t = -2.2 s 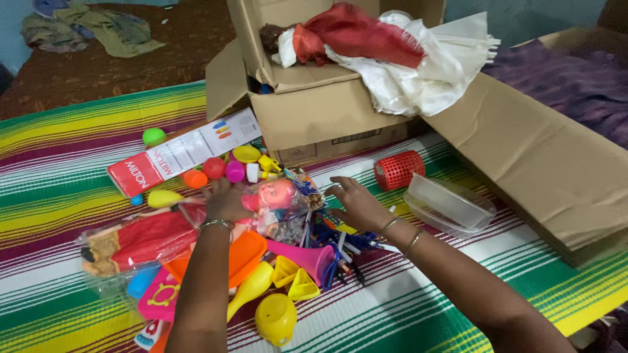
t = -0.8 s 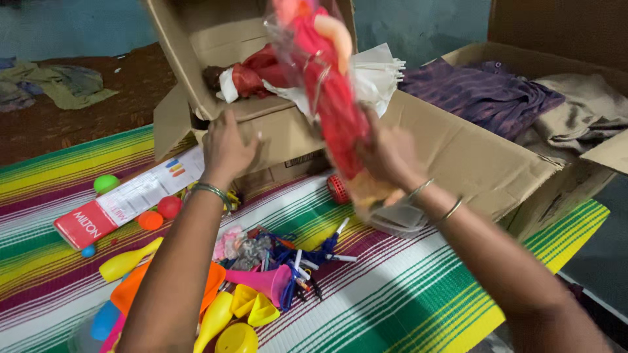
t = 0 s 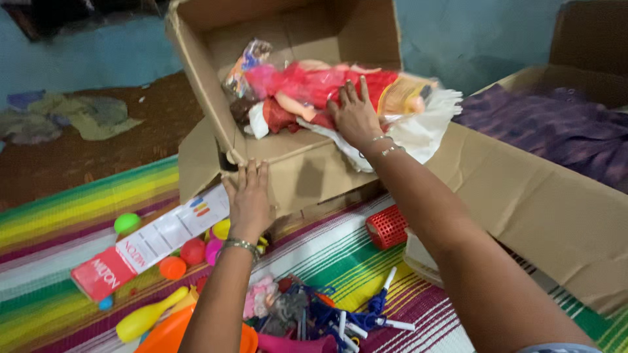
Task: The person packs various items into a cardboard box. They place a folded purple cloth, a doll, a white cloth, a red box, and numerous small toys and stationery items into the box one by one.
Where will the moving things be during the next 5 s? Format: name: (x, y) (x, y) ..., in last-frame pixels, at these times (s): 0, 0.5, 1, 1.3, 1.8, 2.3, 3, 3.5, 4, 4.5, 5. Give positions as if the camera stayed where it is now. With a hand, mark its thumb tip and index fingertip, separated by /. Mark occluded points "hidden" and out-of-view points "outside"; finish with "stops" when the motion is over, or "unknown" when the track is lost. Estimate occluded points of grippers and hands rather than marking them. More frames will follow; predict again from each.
plastic-wrapped doll in red dress: (329, 88) (353, 111) stops
red and white Milton box: (152, 242) (152, 242) (152, 242) (152, 242) (152, 242) (156, 231) (149, 245) (103, 314) (295, 252) (417, 97) (336, 40)
orange plastic tray: (182, 338) (182, 338) (182, 338) (226, 340) (273, 325) (278, 320) (278, 320) (278, 320) (278, 320) (261, 317) (259, 310)
blue bowling pin: outside outside outside (154, 347) (194, 315) stops
yellow bowling pin: (147, 317) (147, 317) (147, 317) (147, 317) (143, 339) outside stops
left hand: (272, 209)/(263, 161) (261, 274)/(238, 237) outside outside (218, 349)/outside (193, 234)/(165, 215) (189, 249)/(169, 213) (164, 336)/(152, 272) (301, 270)/(331, 245) (338, 291)/(305, 261) (329, 299)/(306, 275)
right hand: (337, 114)/(330, 98) (332, 289)/(329, 261) (342, 320)/(342, 309) (348, 301)/(354, 299) (345, 277)/(349, 274) (335, 279)/(338, 273) (334, 279)/(337, 274) (332, 271)/(334, 251) (410, 331)/(457, 227) (439, 163)/(485, 117) (364, 59)/(402, 3)

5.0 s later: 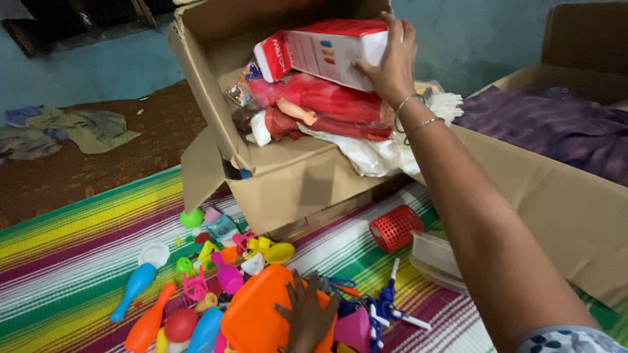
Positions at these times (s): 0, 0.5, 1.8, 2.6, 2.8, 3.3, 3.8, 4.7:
orange plastic tray: (270, 316) (272, 321) (338, 259) stops
green bowling pin: outside outside outside outside outside outside (246, 350) (273, 146)
pink toy horn: (353, 329) (353, 329) (341, 308) (366, 330) stops
pink toy stove: outside outside (237, 343) (236, 339) (236, 338) (235, 341) (235, 345) (230, 348)
left hand: (338, 300)/(313, 278) (339, 299)/(314, 275) outside/(223, 352) outside/(225, 344) outside/(226, 344) outside/(226, 346) outside/(227, 347) outside/(225, 349)
right hand: (356, 68)/(387, 16) (349, 122)/(368, 76) (359, 302)/(370, 282) outside outside outside outside (264, 171)/(281, 141)

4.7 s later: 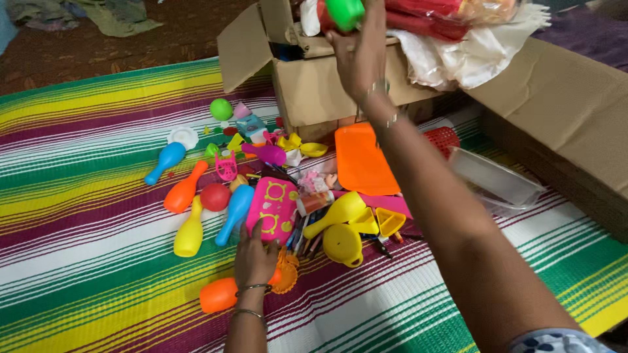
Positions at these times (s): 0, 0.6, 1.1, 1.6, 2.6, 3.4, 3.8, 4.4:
green bowling pin: (344, 11) (327, 17) (317, 21) stops
orange bowling pin: (225, 293) (230, 291) (293, 184) (294, 11) stops
yellow bowling pin: (339, 212) (339, 212) (339, 212) (339, 212) (359, 21) outside outside outside
pink toy horn: (389, 204) (389, 204) (389, 204) (389, 204) (389, 204) (368, 203) (376, 202) (372, 191)
left hand: (276, 241)/(259, 219) (263, 237)/(259, 219) (233, 222)/(222, 212) (278, 236)/(255, 212) (279, 240)/(257, 216) (277, 242)/(255, 217) (270, 241)/(249, 219) (306, 205)/(301, 176)
right hand: (330, 38)/outside (273, 285)/(267, 247) (331, 195)/(336, 178) (329, 61)/(326, 38) (360, 49)/(389, 13) (384, 204)/(387, 198) (394, 218)/(389, 197) (387, 202)/(384, 182)

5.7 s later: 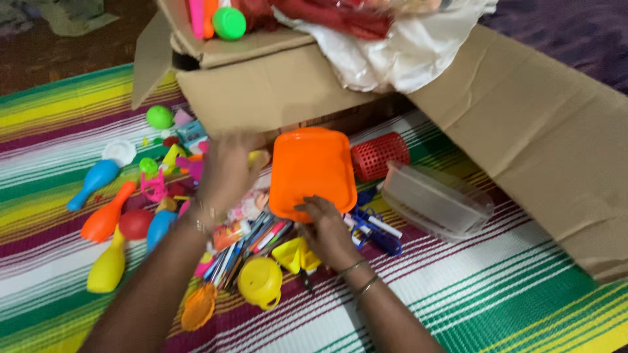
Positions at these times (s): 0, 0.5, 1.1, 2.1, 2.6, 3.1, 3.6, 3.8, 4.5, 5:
yellow toy pot: (260, 281) (262, 280) (241, 18) (247, 7) stops
yellow triangular toy: (310, 258) (310, 258) (310, 258) (312, 245) (313, 225) (266, 48) (276, 19) stops
yellow triangular toy: (289, 254) (289, 254) (289, 254) (286, 252) (267, 240) (271, 241) (261, 244) (256, 247) (226, 35) (244, 35)
left hand: (259, 158)/(256, 142) (270, 299)/(265, 251) (253, 44)/(215, 4) (301, 268)/(289, 239) (283, 247)/(270, 242) (285, 248)/(271, 242) (274, 251)/(262, 233) (274, 250)/(261, 233) (278, 249)/(271, 241) (269, 247)/(269, 239)
right hand: (299, 225)/(299, 206) (301, 230)/(302, 212) (297, 230)/(300, 214) (313, 268)/(299, 233) (295, 245)/(301, 219) (249, 74)/(250, 39) (253, 253)/(241, 223) (260, 259)/(252, 232) (233, 71)/(229, 26) (314, 230)/(315, 206)

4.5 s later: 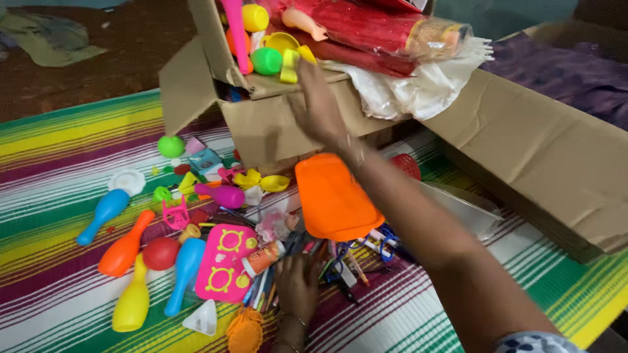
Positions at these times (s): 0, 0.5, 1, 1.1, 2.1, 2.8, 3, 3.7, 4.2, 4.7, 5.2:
orange plastic tray: (336, 199) (340, 195) (352, 195) (356, 170) (290, 20) stops
yellow triangular toy: (289, 67) (306, 67) (306, 67) (306, 67) (295, 63) (300, 67) stops
small pink and grey doll: (278, 225) (278, 225) (278, 225) (278, 225) (278, 225) (278, 225) (278, 225) (287, 225) (313, 215) (320, 232) outside
orange and white glue bottle: (263, 258) (263, 258) (263, 258) (263, 258) (263, 258) (263, 258) (263, 258) (267, 251) (257, 250) (263, 245) (281, 247)
left hand: (315, 265)/(308, 257) (305, 264)/(306, 255) (307, 265)/(305, 256) (307, 264)/(306, 255) (309, 263)/(308, 256) (303, 261)/(301, 252) (300, 263)/(299, 253) (278, 262)/(250, 251) (270, 256)/(241, 254) (276, 256)/(248, 250) (289, 261)/(257, 250)
right hand: (289, 97)/(298, 59) (348, 245)/(348, 221) (391, 222)/(384, 211) (409, 187)/(413, 178) (307, 65)/(312, 36) (340, 244)/(338, 228) (335, 251)/(330, 231) (297, 247)/(296, 214) (316, 230)/(325, 210) (326, 243)/(333, 219) (274, 2)/outside

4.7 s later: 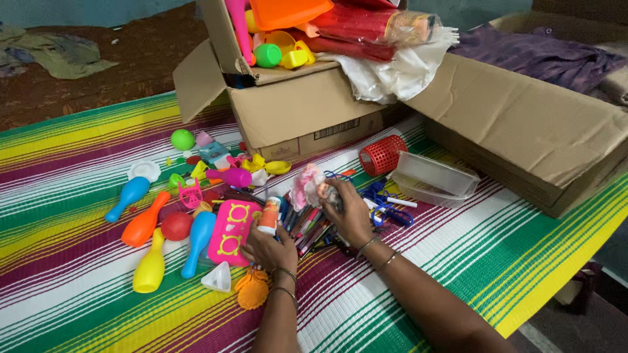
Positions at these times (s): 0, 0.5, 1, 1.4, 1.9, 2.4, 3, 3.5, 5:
small pink and grey doll: (317, 189) outside outside outside hidden hidden hidden hidden hidden
orange and white glue bottle: (269, 216) (283, 215) (285, 212) (299, 59) hidden hidden hidden hidden hidden
left hand: (280, 225)/(255, 220) (292, 228)/(264, 219) (294, 226)/(268, 211) (294, 229)/(273, 214) (289, 228)/(273, 214) (289, 230)/(276, 218) (250, 238)/(203, 235) (242, 232)/(207, 223) (277, 226)/(252, 212)
right hand: (323, 202)/(328, 181) (270, 8)/outside (291, 216)/(284, 199) (313, 85)/(312, 53) (292, 197)/(292, 182) (291, 231)/(284, 214) (289, 230)/(284, 216) (289, 230)/(285, 215) (299, 44)/(305, 24)

